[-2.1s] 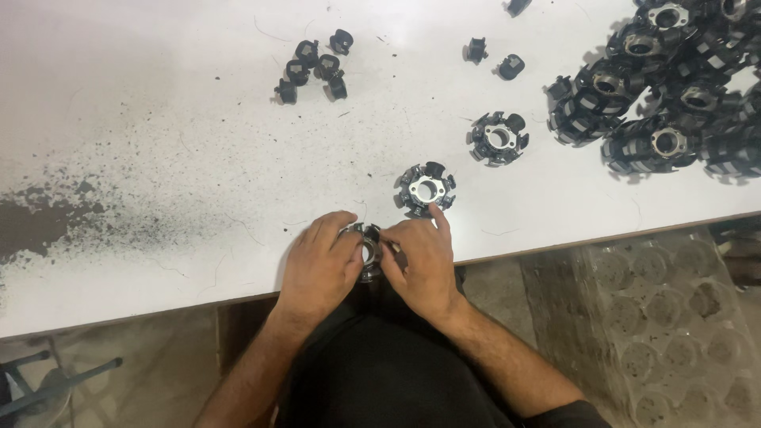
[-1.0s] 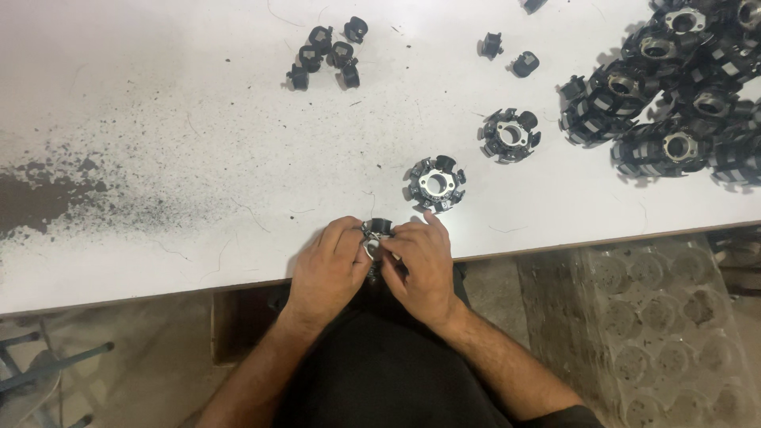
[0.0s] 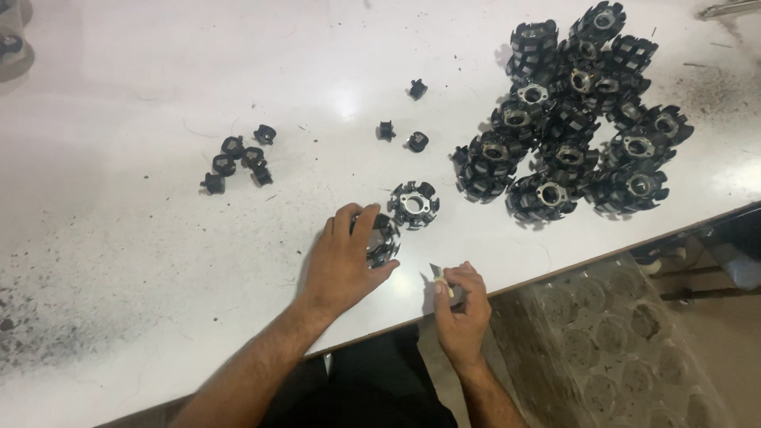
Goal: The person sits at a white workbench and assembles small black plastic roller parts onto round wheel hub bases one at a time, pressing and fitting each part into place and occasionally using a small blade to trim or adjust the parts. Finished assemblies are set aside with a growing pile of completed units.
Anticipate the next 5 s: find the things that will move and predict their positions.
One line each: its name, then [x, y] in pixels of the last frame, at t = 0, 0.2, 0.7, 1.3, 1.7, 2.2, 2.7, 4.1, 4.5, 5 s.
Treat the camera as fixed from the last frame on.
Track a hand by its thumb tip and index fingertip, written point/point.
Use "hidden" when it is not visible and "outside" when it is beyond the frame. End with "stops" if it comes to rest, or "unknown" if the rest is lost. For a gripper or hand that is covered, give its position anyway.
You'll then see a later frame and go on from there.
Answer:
round black hub with metal center: [373, 238] [423, 200] [468, 120] stops
small blade with taped handle: [441, 279] [449, 276] [462, 245] [421, 259] [364, 298] [354, 316] [324, 310] [335, 346] [335, 347] [329, 347]
small black plastic roller: [213, 183] [213, 183] [213, 183] [244, 228] [265, 259] [292, 299] [323, 316] [335, 329] [332, 329] [326, 335]
left hand: [393, 268]/[375, 207] [444, 227]/[440, 169] [448, 153]/[439, 85] [308, 267]/[308, 234] [291, 319]/[268, 297] [297, 328]/[287, 307] [309, 343]/[305, 317] [326, 346]/[323, 345] [320, 345]/[318, 339] [318, 351]/[319, 342]
right hand: [438, 285]/[447, 275] [447, 282]/[456, 272] [460, 251]/[472, 243] [422, 264]/[429, 256] [367, 302]/[368, 291] [361, 326]/[350, 324] [321, 342]/[321, 321] [336, 354]/[336, 348] [337, 353]/[336, 349] [332, 355]/[331, 355]

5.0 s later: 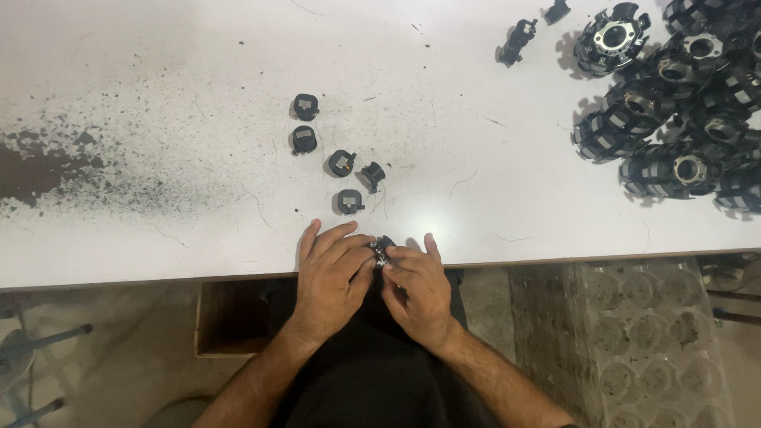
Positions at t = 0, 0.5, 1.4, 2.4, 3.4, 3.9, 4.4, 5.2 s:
small blade with taped handle: [385, 263] [420, 228] [409, 235] [389, 278] [415, 246] [387, 232] [382, 225] [394, 266]
small black plastic roller: [380, 250] [387, 250] [386, 250] [388, 260] [418, 204] stops
small black plastic roller: [348, 201] [348, 201] [348, 201] [348, 201] [367, 236] [375, 262] [377, 260] [370, 265]
left hand: [370, 264]/[374, 254] [370, 248]/[362, 238] [367, 261]/[364, 250] [374, 269]/[366, 264] [366, 247]/[363, 211] [365, 273]/[367, 236] [388, 278]/[358, 268] [362, 275]/[360, 259]
right hand: [385, 274]/[388, 272] [407, 263]/[410, 245] [390, 269]/[402, 248] [391, 289]/[395, 282] [404, 276]/[403, 259] [377, 276]/[377, 243] [384, 272]/[373, 239] [393, 277]/[400, 260]

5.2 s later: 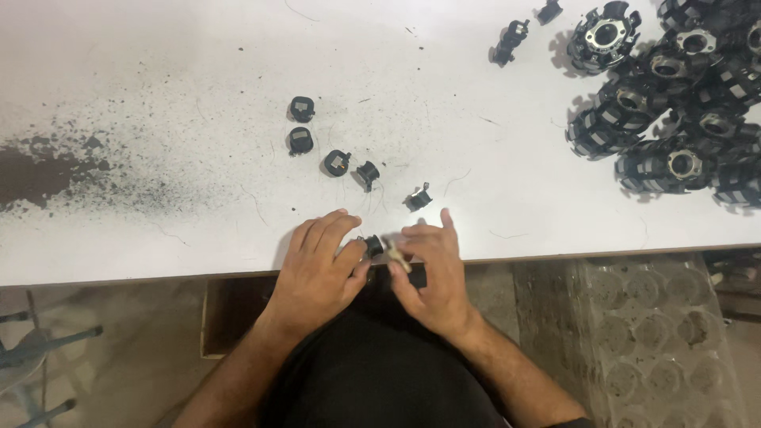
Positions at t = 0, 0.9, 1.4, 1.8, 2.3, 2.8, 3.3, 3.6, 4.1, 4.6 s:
small blade with taped handle: [394, 252] [375, 262] [374, 262] [373, 258] [395, 217] [385, 224] [387, 225] [383, 269] [379, 268] [428, 233]
small black plastic roller: [371, 247] [369, 242] [365, 240] [363, 244] [366, 240] [367, 243] [371, 247] [373, 250] [374, 255] [398, 212]
left hand: [364, 261]/[362, 245] [365, 260]/[362, 254] [356, 255]/[356, 248] [356, 257]/[359, 249] [354, 253]/[349, 230] [348, 253]/[348, 246] [353, 254]/[349, 245] [363, 261]/[355, 256] [368, 265]/[360, 261] [369, 187]/[383, 174]
right hand: [393, 262]/[399, 245] [375, 269]/[377, 261] [373, 276]/[376, 274] [374, 268]/[374, 267] [376, 261]/[385, 229] [368, 261]/[378, 236] [374, 265]/[379, 238] [384, 278]/[390, 271] [381, 280]/[384, 274] [433, 251]/[423, 242]

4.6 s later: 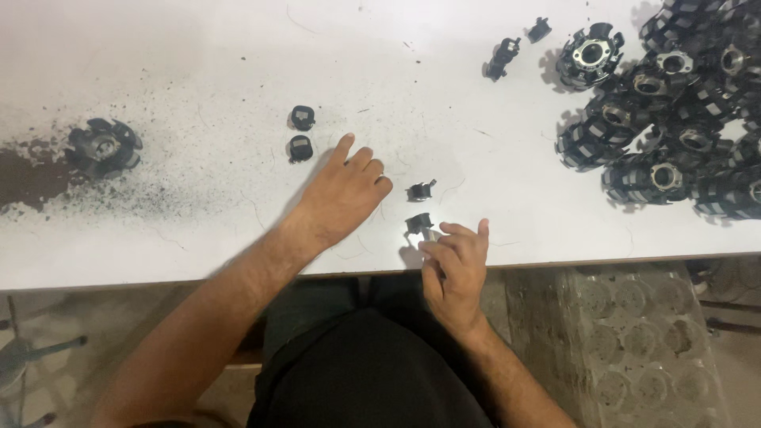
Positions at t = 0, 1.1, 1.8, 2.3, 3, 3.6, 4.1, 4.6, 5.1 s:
small blade with taped handle: [426, 238] [388, 228] [369, 264] [369, 264] [365, 259] [382, 231] [380, 234] [377, 237] [374, 274]
left hand: [370, 194]/[383, 182] [352, 269]/[353, 255] [357, 263]/[354, 261] [355, 262]/[353, 254] [350, 263]/[350, 255] [342, 257]/[340, 247] [346, 259]/[346, 252] [347, 257]/[344, 247] [356, 266]/[348, 263]
right hand: [430, 255]/[422, 246] [368, 274]/[380, 243] [371, 276]/[374, 267] [373, 275]/[376, 269] [370, 273]/[366, 267] [365, 266]/[376, 242] [366, 267]/[378, 244] [368, 272]/[378, 249] [376, 283]/[378, 277]

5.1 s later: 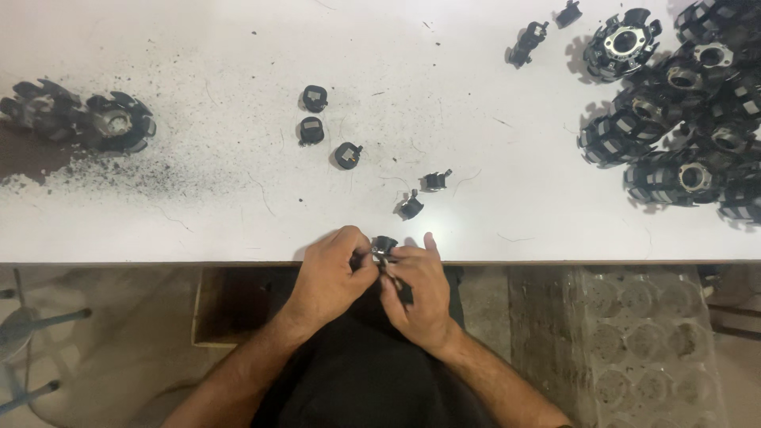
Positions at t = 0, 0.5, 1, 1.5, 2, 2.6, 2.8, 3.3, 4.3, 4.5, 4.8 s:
small blade with taped handle: [386, 265] [386, 253] [401, 240] [386, 222] [381, 216] [384, 272] [382, 265] [381, 261] [379, 260] [381, 258] [400, 252]
small black plastic roller: [383, 247] [384, 245] [404, 199] stops
small black plastic roller: [347, 155] [347, 155] [355, 169] [376, 249] [374, 249] [376, 250] [377, 244] stops
left hand: [368, 256]/[361, 252] [374, 259]/[367, 254] [358, 185]/[362, 155] [381, 262]/[376, 229] [368, 263]/[353, 251] [360, 262]/[358, 250] [363, 263]/[362, 250] [367, 260]/[365, 259] [365, 259]/[367, 251] [365, 259]/[368, 253] [346, 247]/[349, 213]
right hand: [388, 274]/[391, 268] [388, 267]/[387, 261] [402, 262]/[390, 249] [374, 267]/[379, 230] [372, 271]/[372, 226] [381, 278]/[388, 269] [381, 273]/[387, 264] [384, 269]/[387, 260] [383, 270]/[385, 269] [383, 268]/[382, 265] [406, 269]/[393, 262]

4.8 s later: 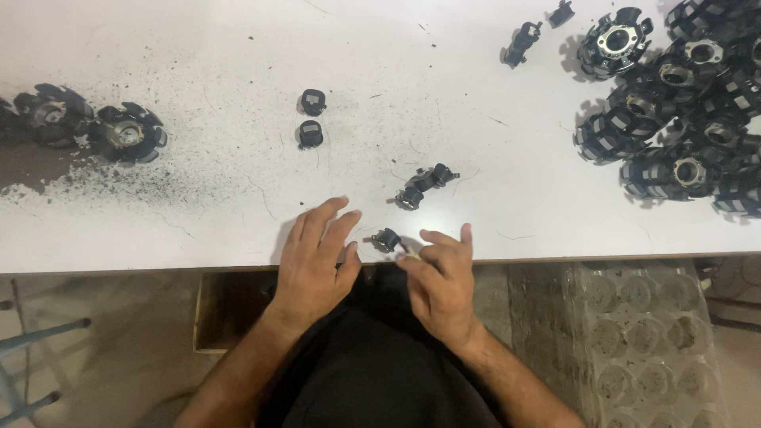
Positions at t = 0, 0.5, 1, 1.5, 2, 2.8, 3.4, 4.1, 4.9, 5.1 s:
small blade with taped handle: [407, 251] [406, 222] [403, 224] [403, 227] [406, 225] [398, 273] [388, 267] [425, 229] [390, 222] [392, 226]
small black plastic roller: [384, 240] [390, 243] [390, 246] [390, 250] [390, 248] [385, 252] [376, 249] [412, 210] stops
small black plastic roller: [310, 133] [310, 133] [310, 133] [310, 133] [310, 133] [310, 133] [310, 133] [310, 133] [372, 245] [373, 248]
left hand: [353, 247]/[356, 213] [367, 255]/[368, 241] [365, 262]/[371, 249] [359, 259]/[358, 249] [369, 271]/[364, 230] [369, 260]/[367, 244] [367, 255]/[367, 255] [316, 164]/[292, 151] [360, 242]/[367, 222] [363, 270]/[368, 232]
right hand: [412, 267]/[400, 261] [386, 259]/[396, 233] [383, 263]/[396, 238] [385, 267]/[395, 241] [389, 262]/[399, 237] [395, 279]/[404, 266] [387, 275]/[390, 265] [420, 239]/[420, 235] [374, 261]/[382, 235] [375, 262]/[387, 240]

